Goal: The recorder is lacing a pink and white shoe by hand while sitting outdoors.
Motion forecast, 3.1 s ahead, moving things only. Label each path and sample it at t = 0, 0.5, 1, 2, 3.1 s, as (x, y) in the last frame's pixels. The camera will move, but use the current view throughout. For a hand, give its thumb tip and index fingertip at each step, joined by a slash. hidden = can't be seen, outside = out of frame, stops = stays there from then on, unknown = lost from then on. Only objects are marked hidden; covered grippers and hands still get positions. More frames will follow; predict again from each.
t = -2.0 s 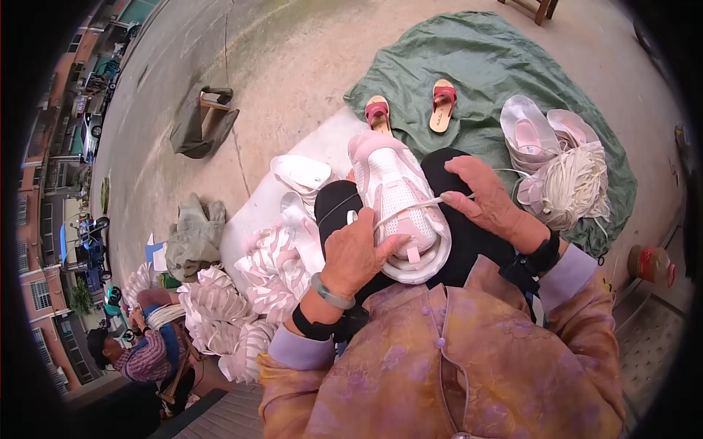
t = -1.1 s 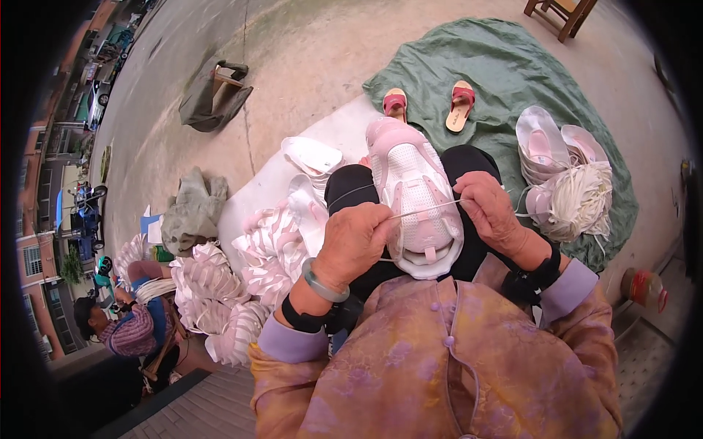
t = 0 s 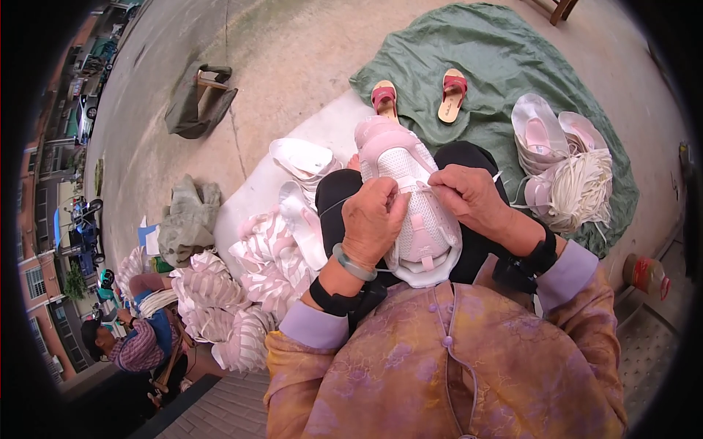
white flat shoelace: (417, 188) (416, 186) (415, 186) (407, 195) (398, 189)
right hand: (440, 191)/(435, 186) (432, 187)/(434, 183) (432, 185)/(430, 180) (421, 186)/(422, 182) (454, 189)/(441, 171)

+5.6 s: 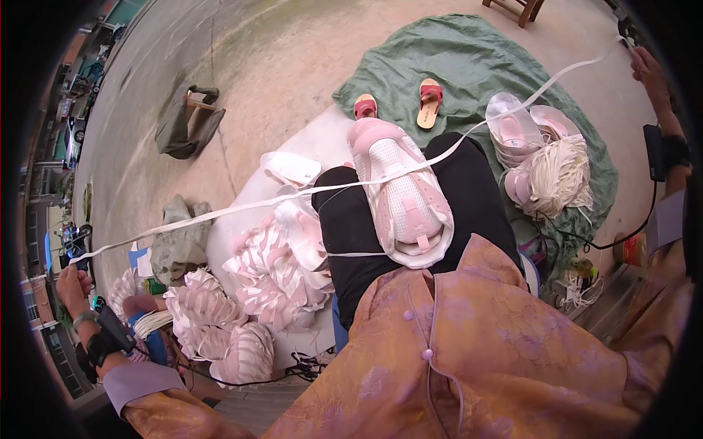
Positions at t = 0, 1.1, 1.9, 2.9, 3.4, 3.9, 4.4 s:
white flat shoelace: (395, 176) (391, 179) (388, 181) (372, 174) (367, 173) (372, 172) (357, 178)
left hand: (73, 263)/(78, 269) (405, 200)/(401, 197) (283, 219)/(290, 228) (368, 184)/(371, 192) (378, 181)/(373, 185) (392, 196)/(376, 175) (370, 206)/(366, 198)
right hand: (612, 54)/(612, 60) (413, 168)/(414, 168) (418, 179)/(422, 173) (403, 213)/(390, 180) (404, 210)/(392, 177) (408, 196)/(393, 177) (388, 196)/(383, 177)

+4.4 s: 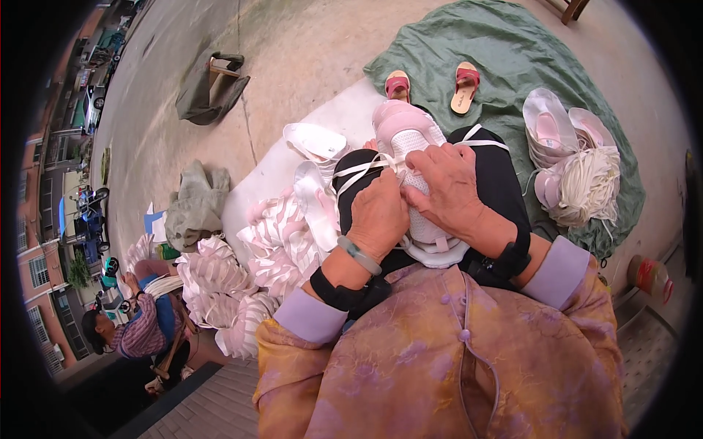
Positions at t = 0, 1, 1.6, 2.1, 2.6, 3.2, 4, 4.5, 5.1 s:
white flat shoelace: (384, 164) (390, 159) (412, 166) (415, 169) (423, 165) (415, 170) (411, 172) (417, 172) (423, 166)
left hand: (396, 194)/(392, 185) (402, 179)/(405, 172) (401, 188)/(386, 185) (394, 177)/(373, 159) (402, 172)/(399, 161) (373, 165)/(377, 143) (394, 183)/(390, 149) (405, 185)/(393, 151) (408, 182)/(391, 155)
right hand: (416, 186)/(412, 166) (412, 174)/(410, 168) (560, 221)/(564, 220) (545, 219)/(549, 206) (460, 204)/(461, 186) (513, 261)/(517, 256) (565, 307)/(572, 306) (617, 310)/(622, 307) (544, 274)/(550, 271)

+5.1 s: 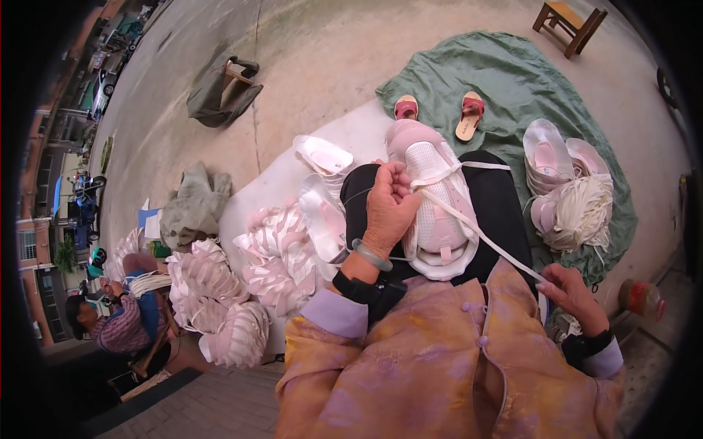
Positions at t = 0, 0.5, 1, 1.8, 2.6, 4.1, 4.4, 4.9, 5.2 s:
white flat shoelace: (433, 180) (430, 180) (432, 177) (428, 180) (424, 181) (453, 174) (451, 171) (452, 177) (455, 172)
left hand: (418, 193)/(404, 167) (408, 189)/(405, 188) (407, 173)/(402, 174) (389, 172)/(391, 176) (387, 174)/(385, 177) (434, 198)/(435, 186) (436, 193)/(435, 188) (439, 191)/(432, 188) (438, 187)/(431, 184)
right hand: (542, 288)/(547, 286) (479, 237)/(480, 220) (452, 231)/(460, 255) (454, 232)/(450, 212) (448, 237)/(436, 209) (445, 218)/(450, 165) (446, 208)/(448, 177) (451, 199)/(454, 188) (451, 203)/(451, 192)

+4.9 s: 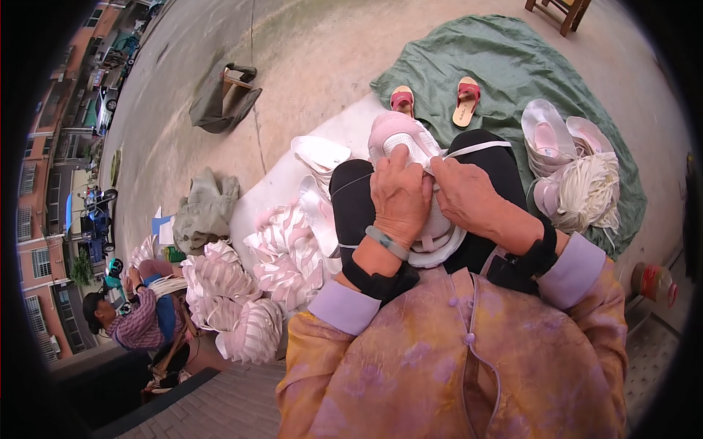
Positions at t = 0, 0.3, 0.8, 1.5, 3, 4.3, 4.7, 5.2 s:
white flat shoelace: (437, 165) (440, 159) (436, 165) (407, 183) (415, 191) (438, 187) (424, 183) (415, 183)
left hand: (425, 180)/(418, 177) (425, 176)/(417, 173) (423, 177)/(418, 174) (287, 285)/(283, 287) (387, 268)/(382, 274) (114, 261)/(133, 247) (415, 191)/(422, 195) (421, 197)/(424, 202)
right hand: (438, 187)/(440, 175) (439, 191)/(438, 179) (439, 191)/(446, 183) (442, 191)/(449, 158) (452, 192)/(453, 185) (647, 94)/(629, 70) (434, 181)/(422, 179) (425, 187)/(417, 193)

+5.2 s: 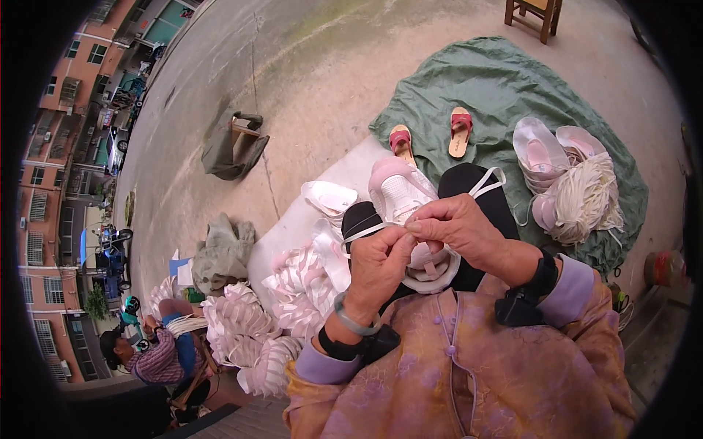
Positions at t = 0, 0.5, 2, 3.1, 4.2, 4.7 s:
white flat shoelace: (404, 224) (431, 221) (430, 245) (432, 257) (414, 237) (419, 235)
left hand: (411, 235)/(415, 239) (436, 238)/(437, 210) (489, 297)/(479, 293) (480, 303)/(477, 296) (469, 315)/(473, 307) (471, 315)/(477, 304)
right hand: (412, 227)/(407, 232) (444, 193)/(439, 200) (421, 221)/(423, 212) (411, 224)/(413, 222) (423, 201)/(419, 195) (434, 202)/(436, 200)

